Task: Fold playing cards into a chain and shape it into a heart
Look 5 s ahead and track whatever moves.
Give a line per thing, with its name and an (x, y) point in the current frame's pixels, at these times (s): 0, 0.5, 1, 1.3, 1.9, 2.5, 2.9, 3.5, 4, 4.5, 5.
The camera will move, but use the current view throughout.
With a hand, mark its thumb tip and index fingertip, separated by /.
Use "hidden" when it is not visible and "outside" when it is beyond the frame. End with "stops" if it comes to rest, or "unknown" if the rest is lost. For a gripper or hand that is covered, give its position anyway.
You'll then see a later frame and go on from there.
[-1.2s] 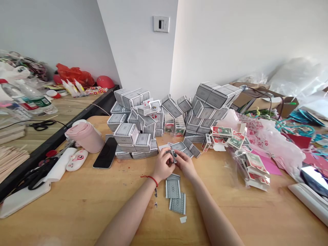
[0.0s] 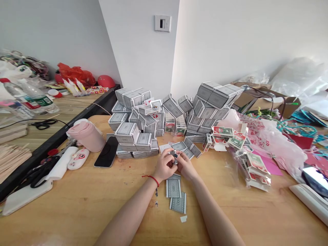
left hand: (173, 165)/(173, 165) (175, 163)/(175, 164) (172, 159)/(173, 161) (174, 156)/(172, 159) (177, 162)/(176, 148) (174, 161)/(176, 149) (173, 162)/(175, 150) (172, 161)/(174, 149) (173, 161)/(173, 150) (171, 156)/(172, 160) (173, 156)/(170, 166)
right hand: (177, 156)/(176, 153) (178, 157)/(178, 150) (177, 159)/(180, 147) (174, 162)/(178, 148) (181, 157)/(181, 146) (183, 154)/(179, 149) (181, 155)/(177, 153) (180, 155)/(176, 155) (178, 158)/(175, 156) (177, 155)/(177, 159) (178, 155)/(180, 165)

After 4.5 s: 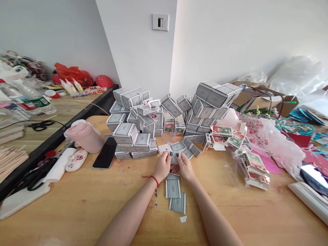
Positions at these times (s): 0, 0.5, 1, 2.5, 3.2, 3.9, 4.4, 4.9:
pair of folded red diamond playing cards: (174, 158) (175, 161) (172, 155) (172, 151) (173, 149) (173, 149) (173, 151) (173, 153)
left hand: (170, 156)/(171, 160) (173, 156)/(169, 166) (167, 155)/(167, 149) (167, 154)/(166, 147) (166, 153)/(165, 152) (166, 154)/(168, 152) stops
right hand: (176, 155)/(176, 159) (177, 155)/(179, 165) (187, 151)/(181, 150) (177, 157)/(181, 149) (181, 154)/(183, 148) (177, 157)/(178, 149) (176, 159)/(179, 150) (179, 155)/(178, 157)

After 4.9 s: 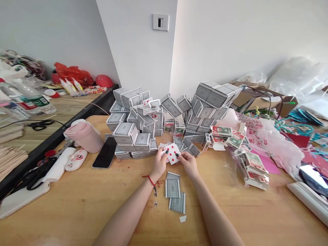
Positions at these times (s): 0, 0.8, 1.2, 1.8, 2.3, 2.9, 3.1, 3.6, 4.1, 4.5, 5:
left hand: (168, 153)/(169, 149) (171, 154)/(172, 151) (170, 154)/(172, 154) (170, 154)/(172, 155) (171, 155)/(171, 159) (169, 154)/(171, 152) (169, 155)/(171, 153) (168, 154)/(170, 153) (170, 156)/(172, 154) (172, 156)/(172, 154) (171, 156)/(171, 157)

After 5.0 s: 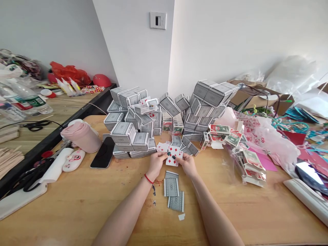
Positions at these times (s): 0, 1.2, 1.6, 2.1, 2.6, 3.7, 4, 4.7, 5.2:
right hand: (175, 158)/(174, 155) (175, 157)/(172, 159) (174, 157)/(170, 156) (173, 157)/(172, 162) (176, 155)/(176, 162) (175, 156)/(176, 158) (176, 155)/(179, 161) (178, 154)/(175, 155) (176, 154)/(174, 150)

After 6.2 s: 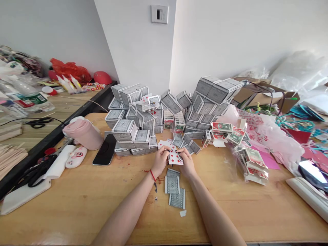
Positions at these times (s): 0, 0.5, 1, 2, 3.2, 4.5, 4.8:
pair of folded red diamond playing cards: (175, 157) (171, 163) (164, 166) (166, 150) (170, 151) (170, 156) (170, 156)
left hand: (169, 153)/(170, 153) (168, 154)/(170, 157) (169, 157)/(165, 162) (173, 153)/(169, 147) (172, 153)/(170, 146) (166, 153)/(169, 150) (168, 152)/(170, 146)
right hand: (179, 154)/(178, 154) (178, 154)/(176, 155) (171, 165)/(167, 165) (172, 156)/(169, 158) (174, 155)/(172, 157) (174, 156)/(175, 157) (174, 154)/(174, 155)

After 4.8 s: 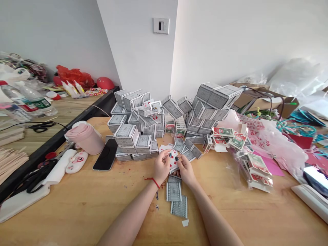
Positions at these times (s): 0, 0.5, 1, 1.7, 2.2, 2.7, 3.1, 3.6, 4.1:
pair of folded red diamond playing cards: (172, 161) (173, 159) (172, 160) (177, 162) (175, 160) (173, 159) (176, 156) (170, 158) (170, 160)
left hand: (169, 157)/(171, 151) (169, 158)/(171, 155) (169, 156)/(170, 159) (173, 159)/(174, 161) (170, 157)/(171, 160) (168, 154)/(169, 157) (176, 162)/(175, 150) (165, 153)/(166, 155) (165, 155)/(167, 156)
right hand: (176, 159)/(176, 160) (178, 159)/(178, 156) (177, 159)/(178, 160) (182, 157)/(183, 160) (180, 160)/(181, 160) (177, 159)/(179, 158) (181, 157)/(182, 156) (175, 160)/(176, 159) (175, 159)/(176, 160)

